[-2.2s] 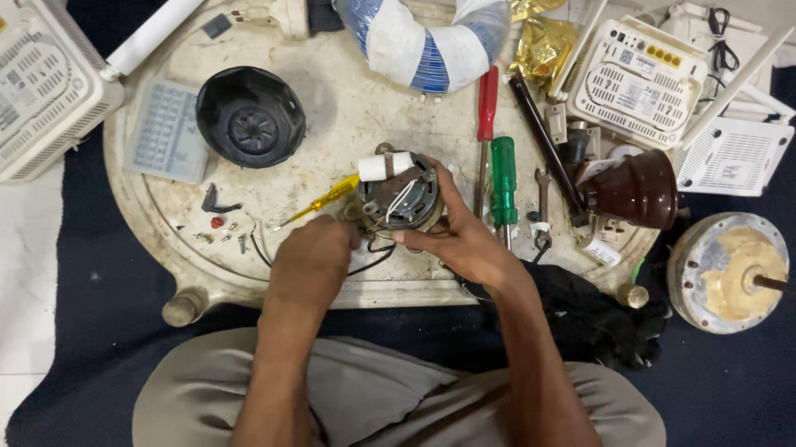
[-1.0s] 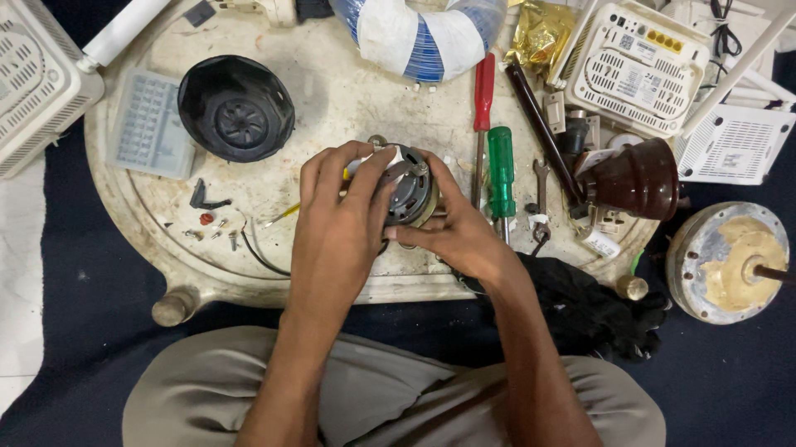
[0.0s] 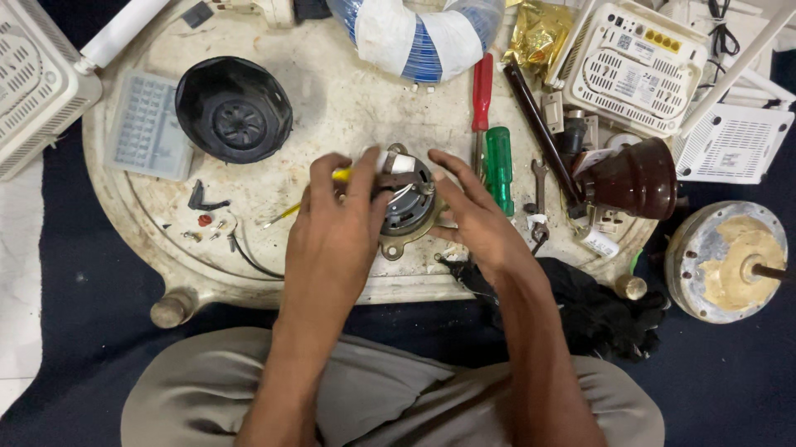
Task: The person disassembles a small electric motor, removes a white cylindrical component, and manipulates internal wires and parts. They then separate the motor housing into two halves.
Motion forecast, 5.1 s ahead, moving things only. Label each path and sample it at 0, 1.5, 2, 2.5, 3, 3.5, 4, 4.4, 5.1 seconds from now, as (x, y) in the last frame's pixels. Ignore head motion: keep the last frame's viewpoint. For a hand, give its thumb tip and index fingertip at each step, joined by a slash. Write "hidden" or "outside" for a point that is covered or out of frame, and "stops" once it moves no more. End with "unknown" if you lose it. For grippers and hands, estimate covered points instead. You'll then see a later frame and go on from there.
white cylindrical capacitor: (394, 163) (395, 175) (405, 169) (407, 167) (415, 164) (413, 165) (409, 167) stops
flat rusty metal bracket: (398, 180) (369, 191) (388, 183) (392, 184) (398, 176) (396, 180) (395, 185) (396, 184) (387, 184)
left hand: (388, 195)/(375, 145) (405, 240)/(411, 210) (411, 229)/(405, 213) (409, 223)/(408, 210) (419, 223)/(421, 204) (418, 225)/(413, 211) (418, 223)/(406, 213) (421, 226)/(410, 212) (408, 227)/(401, 214)
right hand: (442, 175)/(429, 160) (425, 210)/(420, 215) (429, 204)/(424, 213) (430, 202)/(425, 214) (431, 199)/(429, 211) (431, 198)/(429, 211) (429, 198)/(426, 208) (429, 201)/(426, 210) (426, 199)/(423, 203)

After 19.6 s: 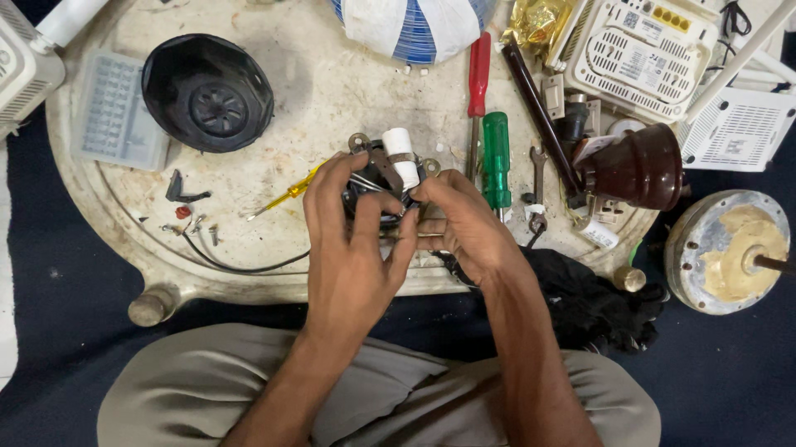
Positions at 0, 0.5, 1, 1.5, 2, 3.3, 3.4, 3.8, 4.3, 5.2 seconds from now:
left hand: (411, 215)/(391, 206) (410, 217)/(396, 202) (417, 214)/(393, 201) (417, 222)/(397, 199) (411, 217)/(396, 200) (412, 223)/(408, 191) (411, 216)/(403, 196) (414, 217)/(399, 197) (418, 227)/(409, 189) (415, 215)/(395, 201)

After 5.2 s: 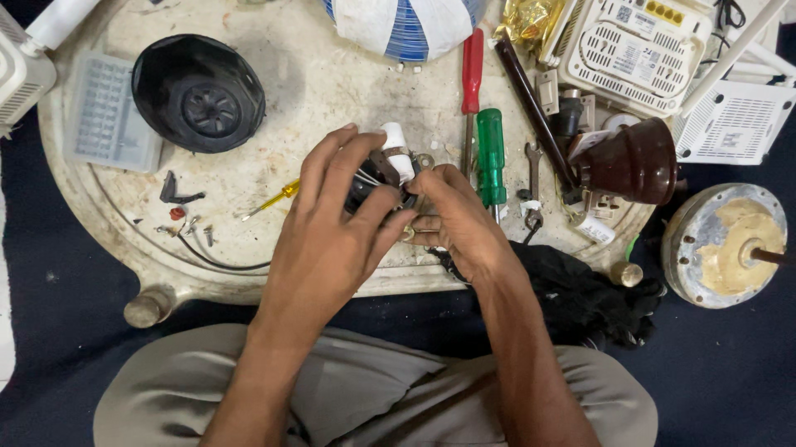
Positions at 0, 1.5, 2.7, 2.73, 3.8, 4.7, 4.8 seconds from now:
white cylindrical capacitor: (396, 151) (395, 146) (398, 149) (402, 147) (401, 145) (366, 156) (365, 154)
flat rusty metal bracket: (384, 168) (391, 164) (301, 223) (301, 223) hidden hidden hidden
left hand: (409, 216)/(389, 202) (384, 175)/(374, 162) (297, 226)/(280, 217) (295, 225)/(279, 216) (325, 244)/(323, 232) (395, 192)/(391, 155) (396, 192)/(390, 156)
right hand: (419, 179)/(411, 188) (416, 176)/(409, 185) (419, 184)/(418, 174) (420, 183)/(419, 174) (419, 176)/(419, 172) (402, 199)/(403, 179) (401, 195)/(400, 174)

